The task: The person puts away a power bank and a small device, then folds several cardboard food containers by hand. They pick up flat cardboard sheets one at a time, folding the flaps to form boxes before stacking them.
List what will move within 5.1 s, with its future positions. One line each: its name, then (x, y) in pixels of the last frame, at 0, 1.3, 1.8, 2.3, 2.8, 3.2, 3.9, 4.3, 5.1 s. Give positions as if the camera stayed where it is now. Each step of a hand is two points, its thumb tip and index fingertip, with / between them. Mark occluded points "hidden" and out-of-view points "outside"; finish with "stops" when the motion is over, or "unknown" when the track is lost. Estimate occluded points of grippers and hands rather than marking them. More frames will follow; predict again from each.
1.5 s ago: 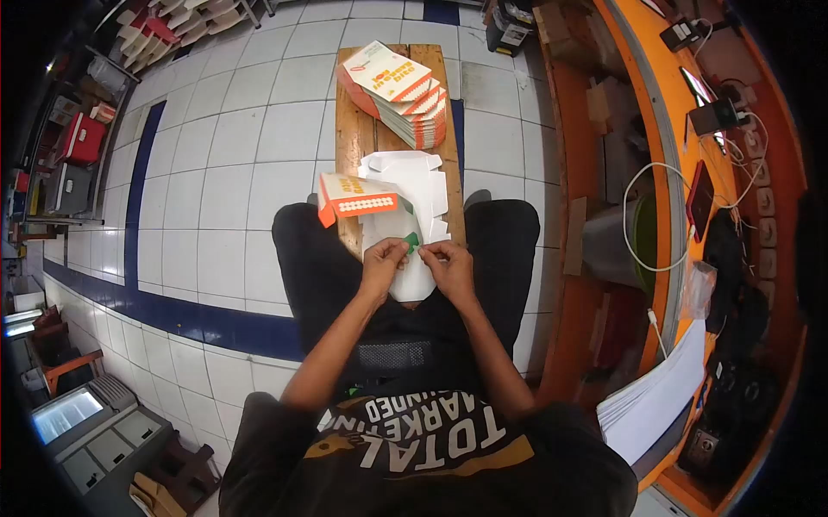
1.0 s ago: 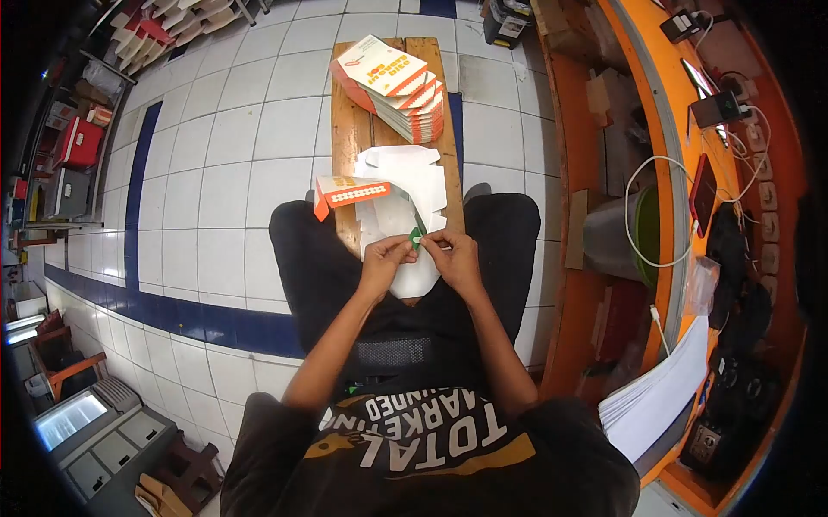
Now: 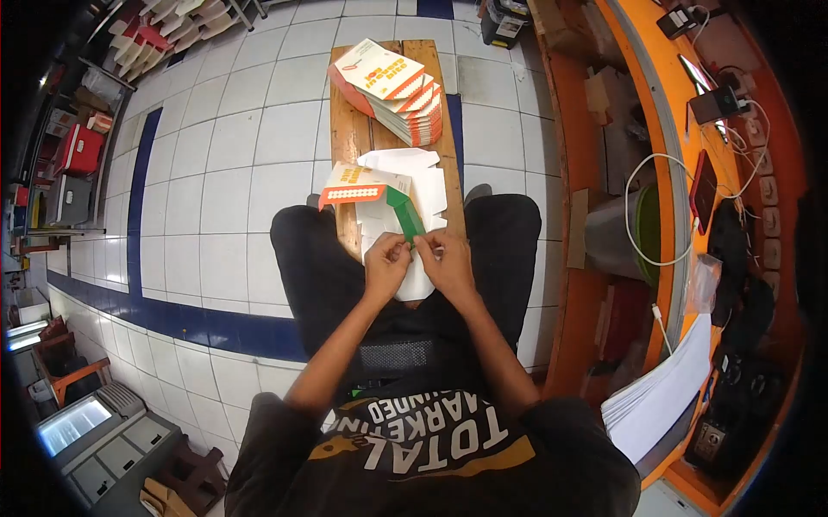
printed cardboard food box: (378, 204) (389, 204) (404, 212) (402, 211) (404, 208) (388, 199) (385, 199) (385, 202) (385, 185)
left hand: (409, 247)/(411, 240) (423, 232)/(424, 224) (425, 241)/(427, 230) (393, 194)/(400, 196) (386, 197)/(395, 194) (400, 205)/(402, 188) (403, 209)/(404, 184) (405, 214)/(413, 193) (401, 204)/(399, 180)
right hand: (415, 244)/(417, 240) (430, 214)/(437, 206) (408, 211)/(415, 193) (426, 207)/(425, 195) (427, 205)/(427, 197) (424, 203)/(425, 202) (424, 203)/(424, 205) (436, 200)/(438, 201) (420, 207)/(418, 206)

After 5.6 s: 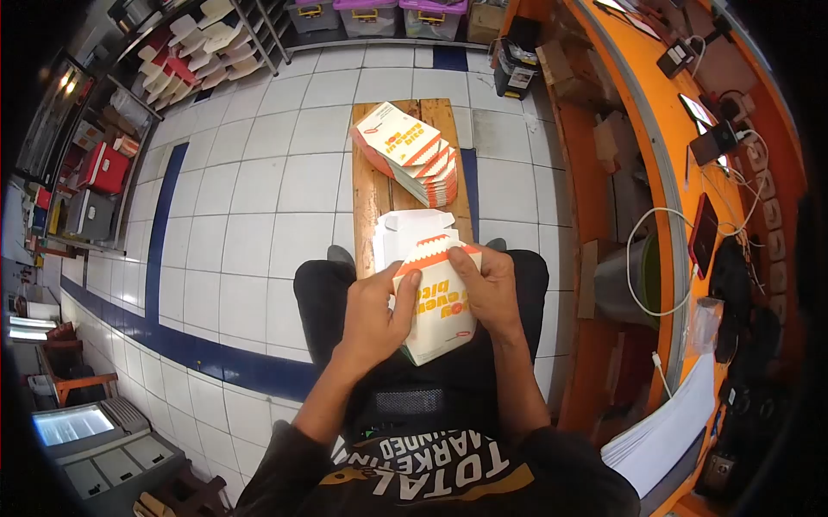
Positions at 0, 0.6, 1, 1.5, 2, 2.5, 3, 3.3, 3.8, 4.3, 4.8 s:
printed cardboard food box: (435, 300) (399, 184) (385, 103) (412, 147) (409, 145) stops
printed cardboard food box: (404, 233) (404, 233) (404, 233) (404, 233) (404, 233) (390, 242) (398, 276) (408, 361) (469, 340) (480, 328) (488, 299)
left hand: (410, 274)/(414, 268) (373, 218)/(362, 204) (359, 107)/(339, 102) (404, 140)/(390, 109) (402, 147)/(393, 120) (366, 198)/(363, 179) (420, 252)/(423, 251) (427, 251)/(424, 246) (446, 290)/(448, 272) (456, 292)/(454, 274) (459, 296)/(457, 275)
right hand: (449, 256)/(437, 252) (432, 163)/(432, 152) (407, 107)/(416, 90) (436, 157)/(446, 142) (420, 180)/(423, 158) (393, 221)/(406, 216) (461, 238)/(458, 226) (478, 248)/(482, 236) (469, 275)/(480, 266) (471, 283)/(477, 272) (479, 278)/(486, 266)

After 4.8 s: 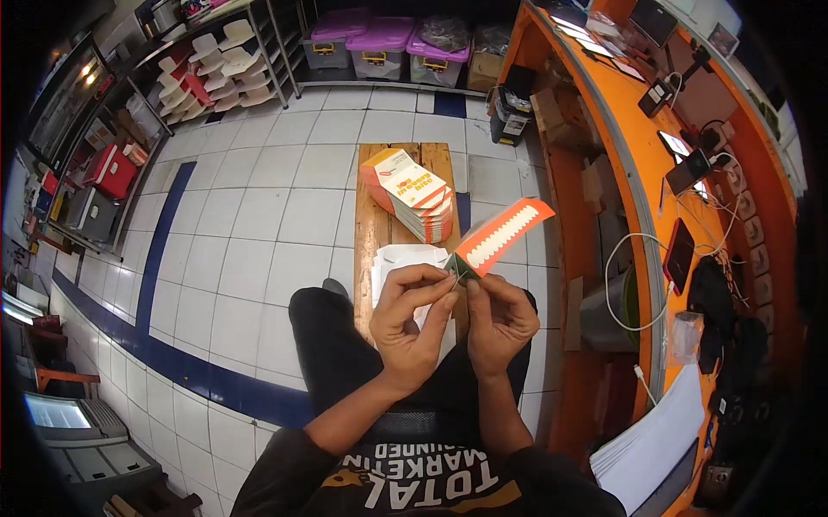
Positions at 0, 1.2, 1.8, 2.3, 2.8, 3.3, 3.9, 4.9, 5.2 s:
printed cardboard food box: (476, 248) (475, 243) (472, 244) (445, 276) (468, 256) (476, 287) stops
left hand: (453, 300)/(451, 280) (457, 299)/(457, 281) (460, 297)/(458, 278) (443, 325)/(458, 288) (419, 306)/(426, 288) (410, 277)/(414, 282) (417, 276)/(422, 281) (419, 273)/(426, 273) (421, 272)/(428, 276)
right hand: (470, 288)/(476, 277) (468, 284)/(480, 276) (467, 285)/(478, 277) (511, 253)/(503, 249) (468, 279)/(465, 270) (452, 293)/(464, 274) (449, 299)/(466, 277) (445, 299)/(457, 285) (446, 299)/(458, 285)

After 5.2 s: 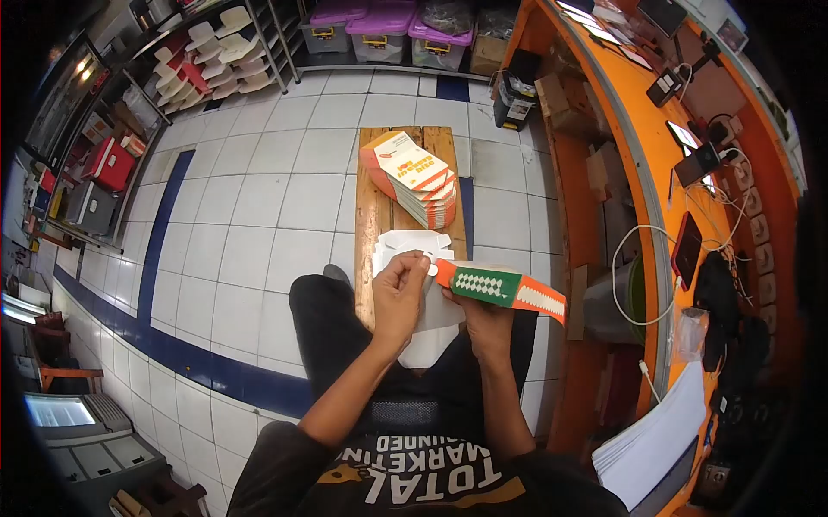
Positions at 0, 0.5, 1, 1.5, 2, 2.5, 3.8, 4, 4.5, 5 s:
printed cardboard food box: (483, 282) (486, 284) (493, 306) (465, 326) (478, 354) (477, 355) (485, 293) (486, 296) (486, 307) (407, 293)
left hand: (424, 261)/(431, 265) (441, 269)/(442, 269) (433, 288)/(432, 266) (431, 296)/(418, 285) (431, 306)/(435, 297) (428, 308)/(432, 299) (430, 304)/(424, 303) (432, 307)/(427, 305) (429, 312)/(430, 300) (401, 305)/(399, 283)
right hand: (450, 289)/(462, 274) (454, 285)/(473, 266) (476, 302)/(478, 290) (493, 317)/(480, 302) (498, 325)/(470, 308) (491, 329)/(461, 314) (441, 307)/(441, 295) (438, 307)/(439, 296) (434, 308)/(440, 297) (462, 294)/(474, 282)

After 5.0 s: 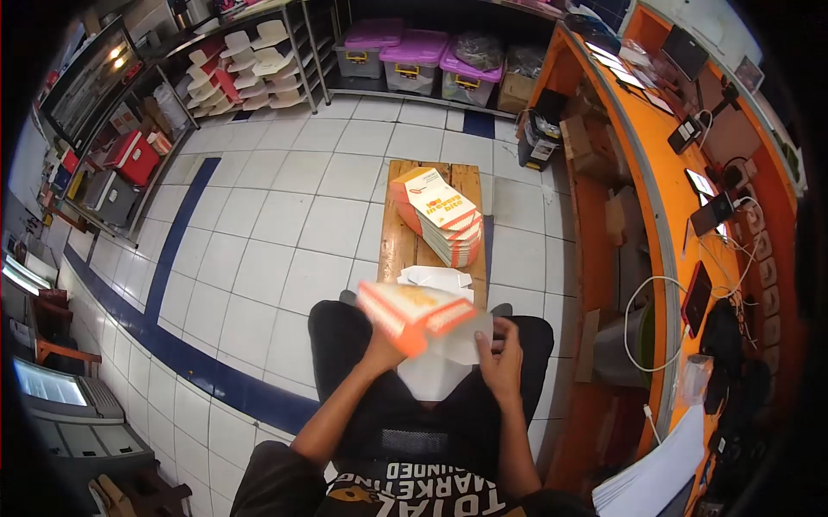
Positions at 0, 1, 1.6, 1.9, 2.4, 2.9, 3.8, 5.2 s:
printed cardboard food box: (427, 328) (449, 315) (425, 318) (416, 319) (416, 322) (407, 322) (412, 322) (421, 313)
left hand: (419, 339)/(419, 318) (442, 356)/(428, 350) (428, 346)/(428, 347) (433, 349)/(434, 351) (437, 351)/(440, 345) (440, 351)/(442, 346) (432, 324)/(434, 320) (444, 334)/(445, 326)
right hand: (481, 334)/(493, 323) (451, 355)/(444, 360) (449, 356)/(447, 356) (444, 355)/(445, 353) (450, 351)/(452, 349) (444, 356)/(443, 351) (454, 329)/(456, 332) (456, 325)/(458, 328)

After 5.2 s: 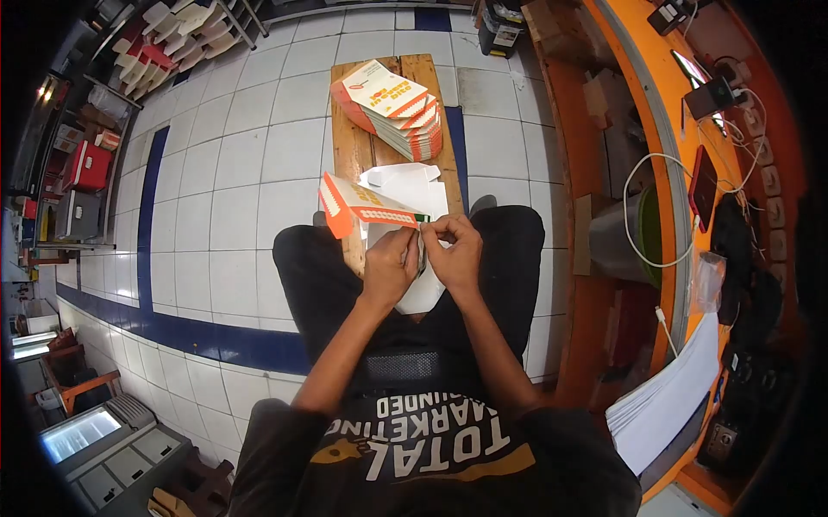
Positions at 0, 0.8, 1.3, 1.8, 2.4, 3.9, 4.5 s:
printed cardboard food box: (382, 217) (385, 205) (402, 242) (400, 244) (378, 225) (409, 210) (405, 216)
left hand: (413, 237)/(413, 227) (406, 235)/(406, 228) (354, 211)/(384, 213) (382, 225)/(380, 213) (397, 231)/(399, 217) (365, 207)/(375, 199) (386, 174)/(398, 181)
right hand: (425, 224)/(428, 227) (411, 230)/(420, 220) (429, 234)/(422, 220) (426, 232)/(425, 220) (418, 230)/(418, 223) (453, 191)/(458, 169) (409, 168)/(393, 176)

